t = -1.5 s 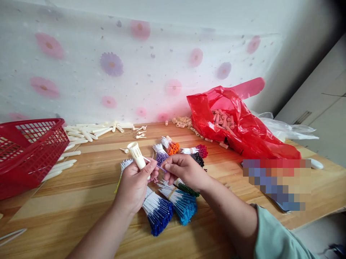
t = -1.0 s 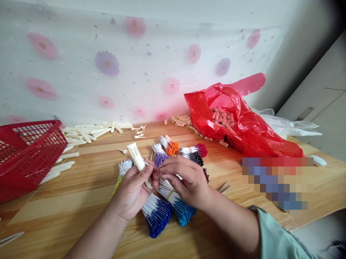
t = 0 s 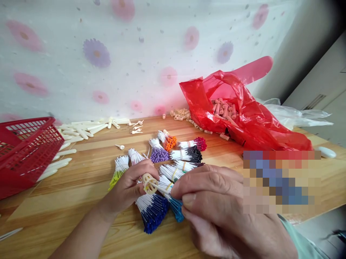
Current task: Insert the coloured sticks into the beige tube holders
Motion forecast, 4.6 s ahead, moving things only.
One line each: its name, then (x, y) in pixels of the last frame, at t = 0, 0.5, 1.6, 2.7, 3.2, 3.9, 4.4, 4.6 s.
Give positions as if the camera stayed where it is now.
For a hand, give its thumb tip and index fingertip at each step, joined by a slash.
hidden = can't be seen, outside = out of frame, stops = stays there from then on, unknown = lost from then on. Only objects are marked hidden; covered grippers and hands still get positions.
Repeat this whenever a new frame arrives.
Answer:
beige slotted tube holder: (149, 183) (151, 183) (152, 169) (153, 165) (154, 165) (149, 168) (132, 187) (136, 189)
purple-tipped stick: (169, 194) (163, 189) (159, 170) (157, 164) (158, 162) hidden hidden hidden
metal tweezers: (221, 185) (221, 185) (221, 185) (221, 185) (221, 185) (221, 185) (216, 191) (249, 180)
left hand: (154, 185)/(158, 184) (151, 186)/(157, 184) (151, 172)/(152, 168) (150, 167)/(149, 170) (152, 170)/(148, 168) (148, 175)/(154, 172) (130, 207)/(151, 199) (130, 213)/(152, 202)
right hand: (181, 203)/(177, 227) (175, 199)/(166, 210) (166, 167)/(161, 170) (165, 161)/(161, 165) (164, 158)/(163, 162) (203, 159)/(196, 155) (229, 192)/(227, 198) (239, 191)/(238, 195)

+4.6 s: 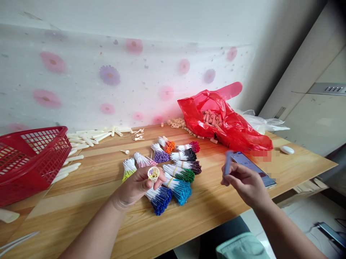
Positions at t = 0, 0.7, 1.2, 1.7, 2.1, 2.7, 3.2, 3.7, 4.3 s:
beige slotted tube holder: (153, 173) (159, 186) (162, 185) (160, 182) (161, 184) (141, 166) (140, 164) (149, 166) (140, 164)
metal tweezers: (228, 165) (199, 184) (197, 190) (205, 190) (199, 191) (213, 175) hidden hidden (210, 166)
orange-tipped stick: hidden hidden hidden hidden hidden hidden (167, 140) (155, 154) (162, 159)
left hand: (153, 185)/(163, 184) (153, 190)/(165, 199) (161, 190)/(165, 191) (160, 186)/(164, 190) (160, 189)/(164, 192) (157, 172)/(153, 179) (155, 167)/(154, 174) (148, 163)/(152, 159) (156, 165)/(157, 165)
right hand: (222, 174)/(222, 177) (178, 190)/(175, 187) (174, 189)/(169, 187) (182, 190)/(178, 188) (174, 192)/(170, 187) (224, 175)/(220, 178) (168, 142)/(169, 138) (163, 154)/(164, 156) (168, 153)/(164, 154)

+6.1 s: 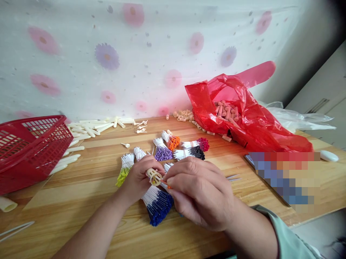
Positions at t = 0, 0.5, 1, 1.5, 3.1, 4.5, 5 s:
beige slotted tube holder: (154, 176) (154, 167) (159, 164) (155, 161) (161, 180) (142, 174) (145, 174)
orange-tipped stick: (165, 185) (161, 167) (161, 164) (157, 161) hidden hidden hidden
dark blue-tipped stick: hidden hidden hidden hidden (172, 189) (183, 195) (153, 182)
left hand: (163, 172)/(161, 179) (156, 170)/(158, 164) (157, 167)/(157, 165) (154, 163)/(153, 163) (169, 195)/(163, 194) (153, 165)/(154, 169) (158, 167)/(158, 172)
right hand: (172, 194)/(167, 196) (168, 166)/(164, 167) (169, 161)/(170, 165) (167, 157)/(163, 162) (186, 188)/(182, 194) (210, 205)/(200, 197) (166, 193)/(156, 190)

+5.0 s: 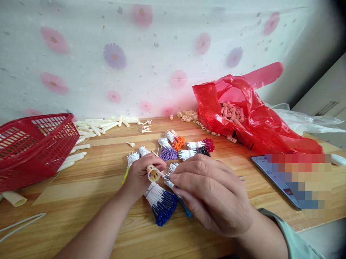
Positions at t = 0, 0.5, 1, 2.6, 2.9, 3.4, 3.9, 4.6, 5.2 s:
beige slotted tube holder: (153, 173) (155, 173) (159, 164) (177, 181) (177, 179) (171, 178) (148, 161) (158, 173) (165, 165)
dark blue-tipped stick: (168, 180) (165, 178) (164, 164) hidden hidden hidden hidden hidden hidden
light blue-tipped stick: hidden hidden hidden (189, 191) (191, 188) (184, 185) (167, 161) (182, 179) (174, 167)
left hand: (165, 166)/(165, 171) (163, 165)/(164, 172) (160, 168)/(164, 157) (173, 184)/(176, 184) (174, 184)/(176, 184) (181, 192)/(178, 194) (167, 167)/(166, 171) (168, 167)/(170, 168) (161, 169)/(167, 159)
right hand: (180, 191)/(171, 188) (173, 190)/(165, 187) (173, 165)/(169, 168) (193, 191)/(193, 192) (201, 189)/(200, 192) (195, 184)/(192, 189) (169, 160)/(171, 163) (195, 190)/(185, 191) (180, 169)/(176, 170)

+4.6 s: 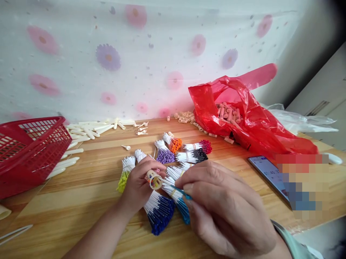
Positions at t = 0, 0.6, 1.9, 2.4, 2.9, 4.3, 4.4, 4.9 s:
beige slotted tube holder: (154, 179) (161, 171) (183, 193) (181, 188) hidden (148, 167) (149, 170) (157, 173)
light blue-tipped stick: (176, 189) (169, 173) hidden hidden hidden hidden hidden hidden
green-tipped stick: hidden hidden (191, 179) (200, 179) (177, 178) (169, 183) (170, 188) (225, 174)
left hand: (164, 172)/(166, 173) (157, 176)/(163, 163) (171, 185)/(184, 185) (171, 185)/(182, 183) unknown
right hand: (191, 201)/(179, 204) (176, 175)/(172, 176) (194, 180)/(196, 180) (214, 180)/(212, 181) (182, 181)/(179, 183) (177, 172)/(170, 169) (177, 178)/(172, 176) (251, 176)/(250, 172)

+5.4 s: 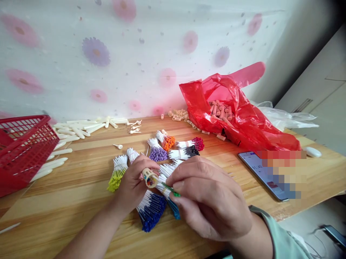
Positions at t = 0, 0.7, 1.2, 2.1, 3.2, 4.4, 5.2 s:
beige slotted tube holder: (150, 178) (155, 167) (152, 165) (186, 174) (184, 166) (169, 161) (145, 160)
green-tipped stick: (168, 189) (162, 169) (154, 165) hidden hidden hidden hidden
maroon-tipped stick: hidden hidden hidden hidden (204, 166) (180, 167) (163, 176)
left hand: (159, 176)/(159, 173) (154, 172)/(155, 162) (149, 167)/(149, 160) (179, 175)/(185, 175) (177, 168)/(177, 170) (178, 168)/(173, 175) (167, 166)/(167, 172)
right hand: (177, 198)/(167, 202) (168, 168)/(166, 172) (165, 167)/(160, 169) (197, 170)/(197, 171) (211, 162)/(211, 167) (184, 164)/(183, 166) (171, 157)/(165, 155)

